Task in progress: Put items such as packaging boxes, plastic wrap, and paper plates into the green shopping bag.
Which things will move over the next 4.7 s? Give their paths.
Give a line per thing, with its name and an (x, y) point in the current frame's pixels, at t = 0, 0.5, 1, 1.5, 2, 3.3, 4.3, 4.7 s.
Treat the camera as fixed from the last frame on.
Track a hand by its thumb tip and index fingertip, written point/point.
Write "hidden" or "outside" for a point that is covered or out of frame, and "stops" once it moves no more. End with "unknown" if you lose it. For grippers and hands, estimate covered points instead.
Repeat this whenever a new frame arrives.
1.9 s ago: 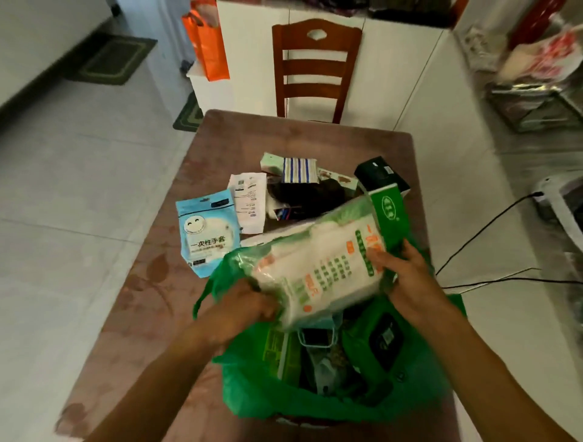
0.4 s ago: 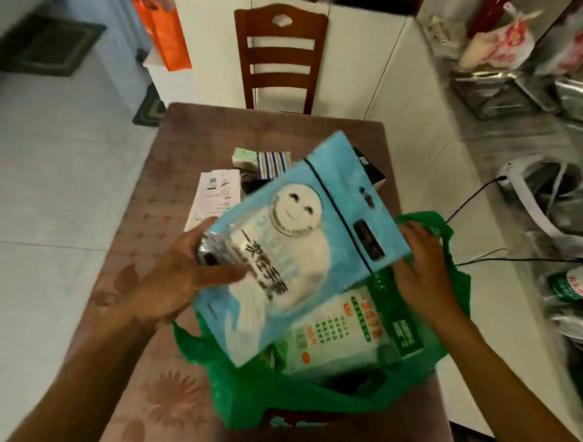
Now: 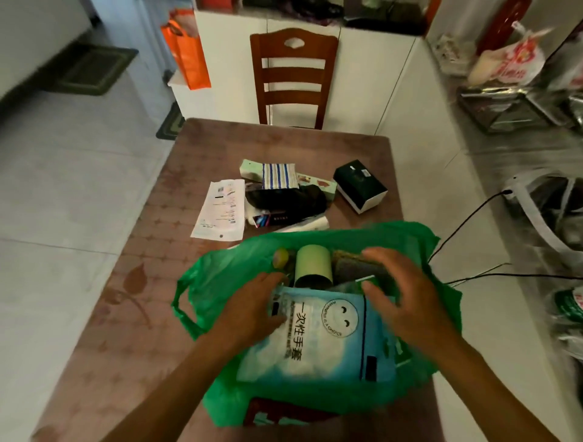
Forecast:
green shopping bag: (319, 324) (319, 324) (319, 324) (307, 340) (318, 334) (321, 318) (322, 331) (324, 328)
plastic wrap roll: (301, 227) (301, 227) (274, 231) (366, 199) (302, 280) (316, 276) stops
black roll with printed label: (310, 200) (310, 200) (310, 200) (310, 200) (310, 200) hidden hidden (307, 178)
left hand: (287, 315)/(286, 277) (234, 223)/(235, 217) (249, 267)/(239, 248) (247, 283)/(224, 253) (224, 266)/(229, 263) (229, 220)/(234, 225) (233, 278)/(237, 271) (226, 255)/(226, 255)
right hand: (350, 300)/(344, 265) (297, 305)/(293, 279) (342, 266)/(340, 252) (322, 232)/(330, 206) (336, 319)/(321, 285) (418, 259)/(405, 240) (297, 241)/(313, 224) (296, 192)/(316, 167)

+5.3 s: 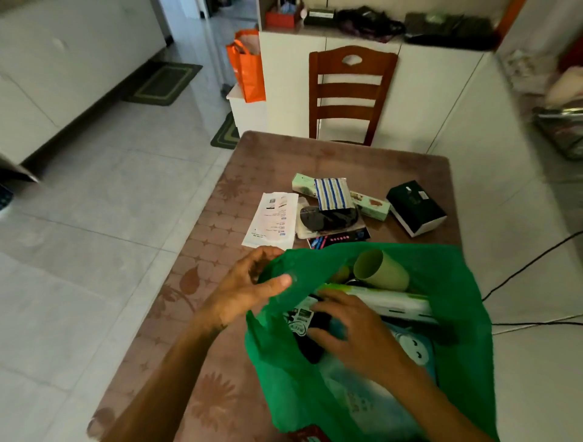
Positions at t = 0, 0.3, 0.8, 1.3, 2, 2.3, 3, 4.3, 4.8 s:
green shopping bag: (369, 342) (354, 352) stops
black roll with printed label: (308, 328) (300, 314) stops
white packet with pink mask: (272, 221) (272, 221) (272, 219) (274, 223) (249, 178) (377, 287) (350, 348) (337, 363) (337, 363)
packaged black eye mask: (329, 218) (329, 218) (329, 218) (329, 218) (329, 218) (332, 217) (342, 213) (397, 295) (368, 349)
slim black box with colorful stripes: (339, 239) (339, 239) (339, 239) (339, 239) (339, 239) (339, 239) (339, 239) (383, 245) (370, 317)
white lint roller with clear cover: (303, 221) (303, 221) (303, 221) (303, 221) (303, 221) (303, 221) (303, 221) (303, 221) (319, 220)
left hand: (288, 273)/(289, 260) (292, 237)/(278, 224) (299, 229)/(283, 218) (301, 232)/(285, 223) (220, 187)/(221, 171) (324, 296)/(333, 297) (332, 218)/(322, 218) (363, 285)/(360, 285) (332, 228)/(320, 205)
right hand: (309, 329)/(310, 305) (348, 286)/(345, 280) (348, 302)/(348, 297) (337, 323)/(337, 315) (349, 310)/(353, 289) (400, 297)/(397, 274) (397, 313)/(402, 295) (499, 282)/(522, 255) (377, 338)/(366, 317)

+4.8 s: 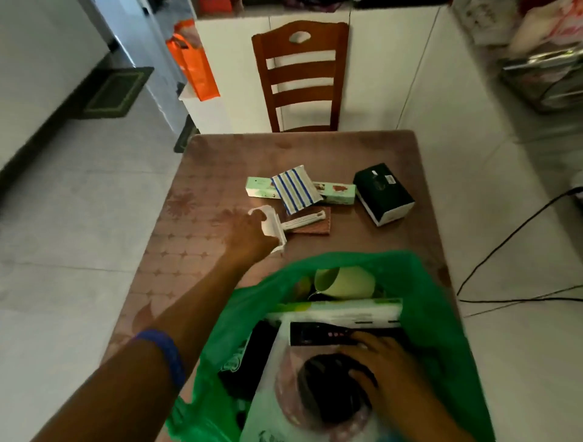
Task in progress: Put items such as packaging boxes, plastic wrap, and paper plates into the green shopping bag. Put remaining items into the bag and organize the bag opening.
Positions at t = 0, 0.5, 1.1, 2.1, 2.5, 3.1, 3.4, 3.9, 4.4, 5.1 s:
green shopping bag: (332, 355) (332, 355) (325, 385) (338, 352) (327, 342) (339, 396) (344, 409) (314, 353) (295, 303) (337, 413)
packaged black eye mask: (335, 385) (339, 393) outside stops
slim black box with colorful stripes: (342, 334) (376, 340) (376, 340) (376, 340) (376, 340) hidden hidden hidden hidden hidden
white lint roller with clear cover: (277, 227) (270, 233) (368, 394) (372, 372) stops
blue and white striped sponge: (296, 190) (296, 190) (296, 190) (296, 190) (281, 207) (314, 311) (292, 318) stops
pink textured sponge: (312, 221) (312, 221) (312, 221) (317, 220) (313, 231) (246, 267) (281, 340) (304, 356) stops
long light green foil box: (301, 190) (301, 190) (301, 190) (301, 190) (301, 190) (301, 190) (301, 190) (301, 190) (301, 204) (366, 243)
left hand: (282, 242)/(267, 215) (270, 262)/(263, 221) outside/(393, 386) (303, 227)/(311, 209) (304, 226)/(302, 225) (257, 320)/(255, 301) (286, 397)/(260, 345) (281, 291)/(290, 276) (256, 280)/(270, 279) (209, 345)/(227, 306)
right hand: (345, 368)/(330, 344) (375, 401)/(374, 363) (575, 392)/(558, 401) (408, 334)/(387, 292) (403, 314)/(390, 285) (446, 339)/(425, 316) (486, 342)/(465, 329) (324, 208)/(329, 193) (304, 211)/(309, 195) (323, 311)/(323, 267)

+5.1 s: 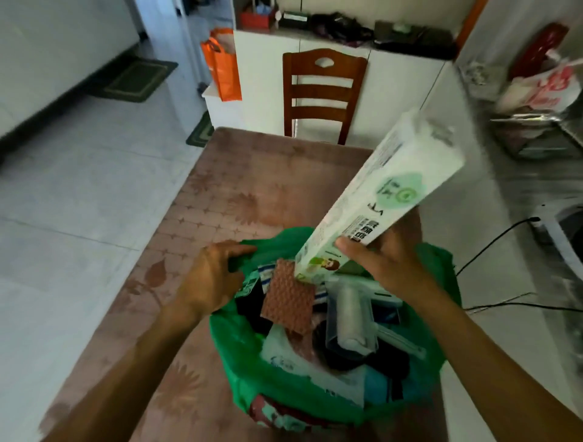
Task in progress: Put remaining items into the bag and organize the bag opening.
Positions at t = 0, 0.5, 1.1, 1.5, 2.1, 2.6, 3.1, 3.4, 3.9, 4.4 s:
green shopping bag: (332, 333) (346, 350) (326, 294) (324, 280) (335, 324) (323, 408) (310, 409) (325, 387) (305, 315) (282, 201)
long light green foil box: (375, 200) (351, 279) (329, 266) stops
dark green and white box: (378, 198) (378, 198) (378, 198) (373, 201) (375, 221) (305, 333) (267, 349) stops
left hand: (238, 273)/(256, 247) (253, 274)/(271, 236) (321, 251)/(329, 248) (307, 243)/(325, 225) (271, 247)/(267, 227) (254, 261)/(247, 287) (255, 280)/(261, 278) (244, 239)/(249, 234) (206, 194)/(205, 197) (194, 90)/(195, 96)
right hand: (339, 243)/(341, 216) (360, 288)/(346, 257) (354, 192)/(353, 194) (364, 218)/(392, 199) (396, 238)/(403, 224) (305, 371)/(327, 316) (413, 319)/(468, 283) (435, 245)/(431, 252) (424, 175)/(412, 175) (431, 87)/(423, 94)

